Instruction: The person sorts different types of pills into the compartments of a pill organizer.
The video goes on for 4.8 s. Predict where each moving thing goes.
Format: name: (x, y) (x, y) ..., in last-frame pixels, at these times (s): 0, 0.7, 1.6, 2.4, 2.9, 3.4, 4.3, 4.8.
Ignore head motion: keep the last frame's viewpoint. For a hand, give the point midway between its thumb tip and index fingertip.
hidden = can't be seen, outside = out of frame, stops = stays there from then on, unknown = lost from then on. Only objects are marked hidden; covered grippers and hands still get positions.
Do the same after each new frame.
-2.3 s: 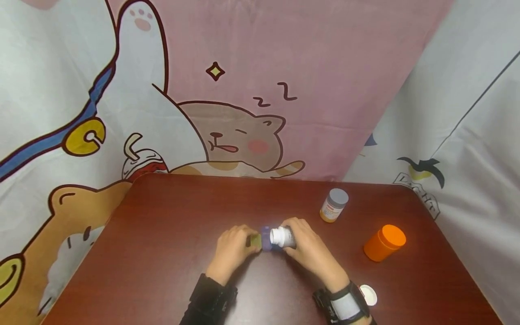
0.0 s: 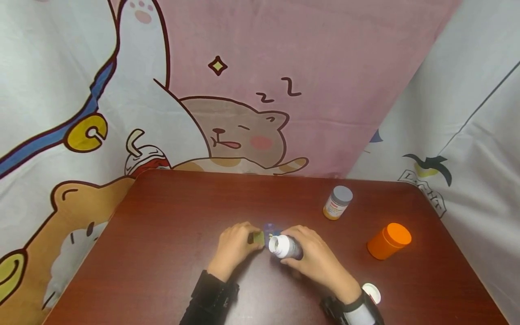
small white pill bottle with dark label: (286, 246) (278, 282) (275, 283) stops
white bottle cap: (371, 292) (371, 292) (371, 292) (368, 293) (368, 291) (363, 286) (280, 280) (278, 281)
left hand: (260, 243) (260, 243) (257, 238) (272, 290) (277, 288) stops
right hand: (281, 252) (272, 291) (277, 284) (358, 286) (366, 295) (356, 287) (281, 289) (277, 288)

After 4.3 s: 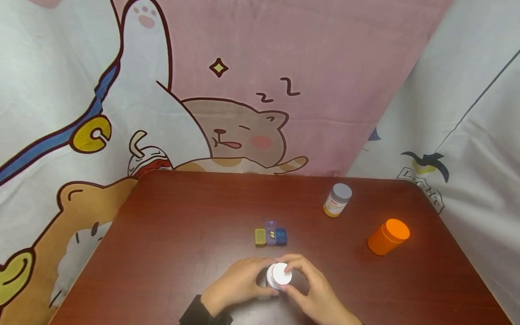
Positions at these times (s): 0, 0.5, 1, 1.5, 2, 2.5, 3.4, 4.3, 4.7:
right hand: (282, 283) (279, 283) (276, 280) (271, 281) (273, 281) (273, 281) (272, 283) (277, 280) (276, 277)

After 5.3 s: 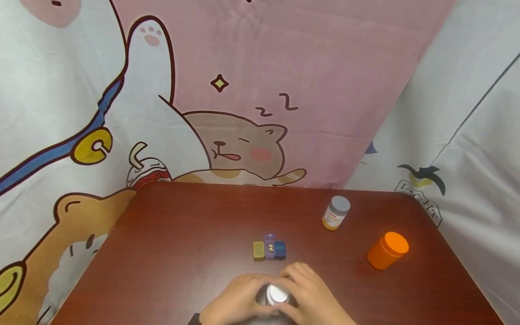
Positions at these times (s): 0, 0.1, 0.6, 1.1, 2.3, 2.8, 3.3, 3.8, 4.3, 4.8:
small white pill bottle with dark label: (275, 295) (276, 295) (276, 295) (277, 295) (276, 296) (276, 296) (294, 277) (338, 245) (349, 238) (347, 238)
white bottle cap: (279, 292) (278, 292) (279, 293) (281, 292) (279, 293) (279, 292) (297, 270) (343, 238) (353, 230) (351, 231)
left hand: (281, 304) (281, 305) (281, 306) (282, 306) (278, 309) (278, 306) (278, 295) (280, 297) (280, 297) (274, 286)
right hand: (270, 300) (271, 301) (270, 304) (280, 295) (271, 300) (270, 296) (291, 273) (339, 239) (352, 232) (344, 231)

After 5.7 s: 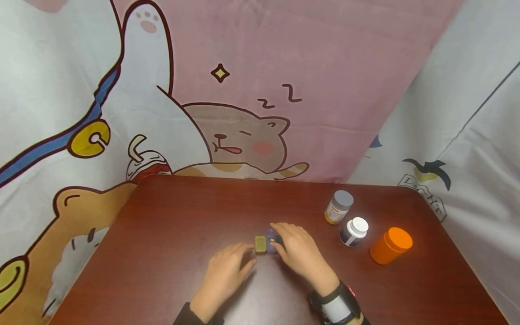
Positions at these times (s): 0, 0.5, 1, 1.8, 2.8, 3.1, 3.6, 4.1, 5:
yellow, purple and blue pill organizer: (271, 244) (269, 245) (269, 243) (269, 243) (258, 244) (256, 245) hidden hidden (259, 245)
left hand: (253, 259) (256, 250) (259, 249) stops
right hand: (270, 237) (270, 242) (269, 257) (269, 257) (263, 251) stops

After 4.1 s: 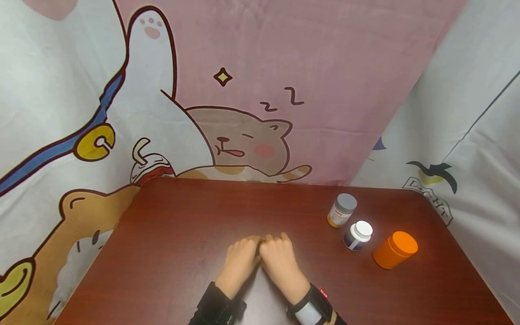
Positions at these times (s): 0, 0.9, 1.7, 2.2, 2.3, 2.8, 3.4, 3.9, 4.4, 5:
yellow, purple and blue pill organizer: hidden (262, 248) (266, 246) (269, 247) (272, 248) stops
amber pill bottle with gray cap: (342, 210) (342, 210) (342, 210) (342, 210) (342, 210) (342, 210) (336, 208) (329, 216) (310, 252) (276, 283)
left hand: (260, 253) (263, 253) (261, 247) (261, 247) (261, 247) (261, 247) (261, 248) (247, 242) (269, 273) (283, 291)
right hand: (266, 255) (265, 251) (266, 229) (271, 224) (276, 220) (323, 198) (343, 201) (333, 206) (306, 247) (268, 285)

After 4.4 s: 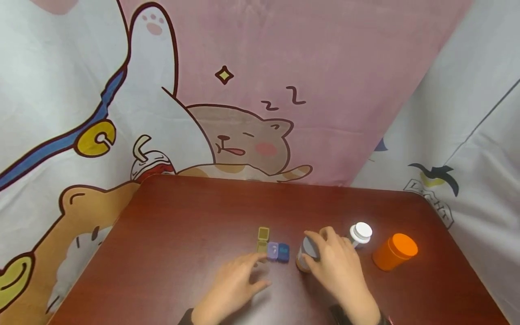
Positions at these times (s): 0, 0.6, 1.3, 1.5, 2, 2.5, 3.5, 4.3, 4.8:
amber pill bottle with gray cap: (308, 253) (273, 283) stops
left hand: (268, 272) (281, 291) (282, 294) stops
right hand: (305, 247) (267, 284) (265, 285) (265, 283) (265, 285) (265, 290) (263, 286) (268, 289) (271, 290)

